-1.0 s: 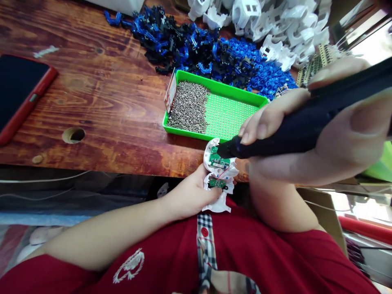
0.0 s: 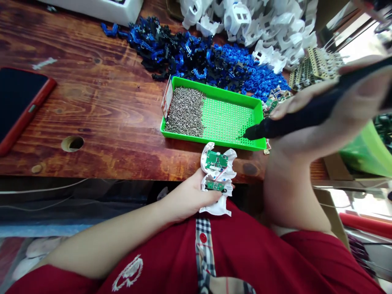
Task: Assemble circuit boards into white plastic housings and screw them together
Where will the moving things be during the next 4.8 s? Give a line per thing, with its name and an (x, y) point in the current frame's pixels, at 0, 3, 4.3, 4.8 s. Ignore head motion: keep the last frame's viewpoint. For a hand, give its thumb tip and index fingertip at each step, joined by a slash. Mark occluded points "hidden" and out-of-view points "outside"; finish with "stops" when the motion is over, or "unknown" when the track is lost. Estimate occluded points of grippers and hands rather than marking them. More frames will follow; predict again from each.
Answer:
black electric screwdriver: hidden (307, 201) hidden (294, 238)
left hand: (228, 195)/(226, 172) (229, 195)/(224, 170) (228, 194)/(217, 164) (230, 197)/(216, 164)

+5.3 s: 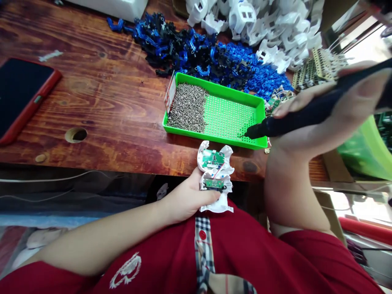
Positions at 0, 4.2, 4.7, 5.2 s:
white plastic housing with two circuit boards: (215, 176) (216, 175) (216, 177) (224, 181)

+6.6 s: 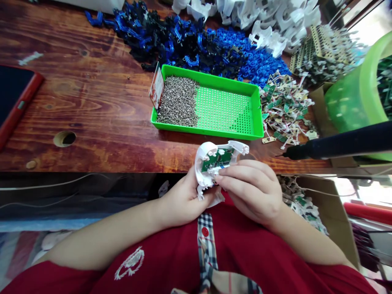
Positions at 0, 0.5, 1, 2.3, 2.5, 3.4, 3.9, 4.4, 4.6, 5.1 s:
white plastic housing with two circuit boards: (214, 173) (219, 171) (221, 170) (222, 169) (222, 170) (220, 172) (235, 177) (234, 177) (232, 178) (234, 181)
left hand: (220, 193)/(222, 161) (222, 189)/(225, 163) (222, 191)/(225, 161) (219, 190)/(225, 158) (219, 192)/(226, 171) (213, 192)/(222, 170) (216, 196)/(234, 174) (222, 200)/(233, 181) stops
right hand: (226, 186)/(218, 180) (231, 186)/(225, 178) (235, 186)/(229, 177) (234, 184)/(230, 175) (236, 185)/(230, 176) (256, 177)/(259, 167) (262, 182)/(246, 154) (247, 185)/(247, 152) (246, 185)/(245, 155) (243, 194)/(247, 158)

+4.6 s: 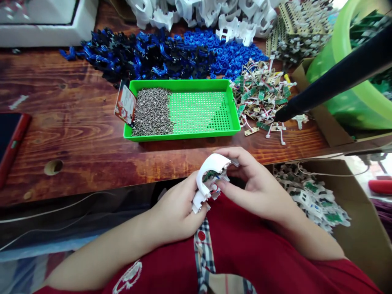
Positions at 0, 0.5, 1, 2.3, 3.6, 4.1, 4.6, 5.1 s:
white plastic housing with two circuit boards: (209, 180) (210, 183) (213, 187) (331, 201) hidden hidden hidden hidden
white plastic housing: hidden hidden hidden hidden hidden outside (165, 155) (198, 183)
green circuit board: hidden hidden hidden hidden hidden hidden (311, 144) (204, 163)
left hand: (203, 203)/(213, 183) (203, 204)/(214, 185) (199, 208)/(211, 201) (201, 193)/(215, 163) (188, 5)/outside outside (179, 121)/(193, 111) (188, 148)/(202, 150)
right hand: (221, 185)/(215, 155) (216, 196)/(216, 158) (215, 194)/(220, 172) (327, 194)/(329, 188) unknown

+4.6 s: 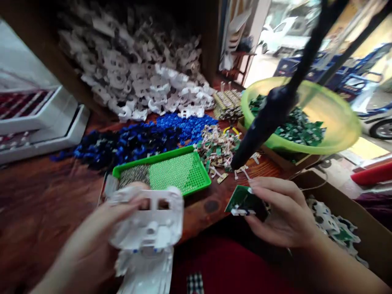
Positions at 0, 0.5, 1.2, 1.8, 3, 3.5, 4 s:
white plastic housing: (149, 243) (183, 260) (178, 260) (174, 262) (133, 292) (149, 274) (149, 274)
green circuit board: (246, 203) (185, 235) (174, 229) (172, 234) (132, 254) (144, 245) (144, 247)
small blue plastic part: hidden hidden hidden hidden hidden (156, 152) (156, 277)
left hand: (157, 208)/(170, 189) (171, 223)/(182, 221) (183, 235)/(179, 221) (176, 241)/(171, 225) (124, 266)/(136, 246) (131, 248)/(152, 235) outside/(153, 237)
right hand: (251, 213)/(259, 188) (201, 247)/(184, 229) (194, 240)/(180, 227) (180, 239)/(180, 219) (184, 146)/(189, 142) (160, 163)/(161, 152) (163, 285)/(151, 279)

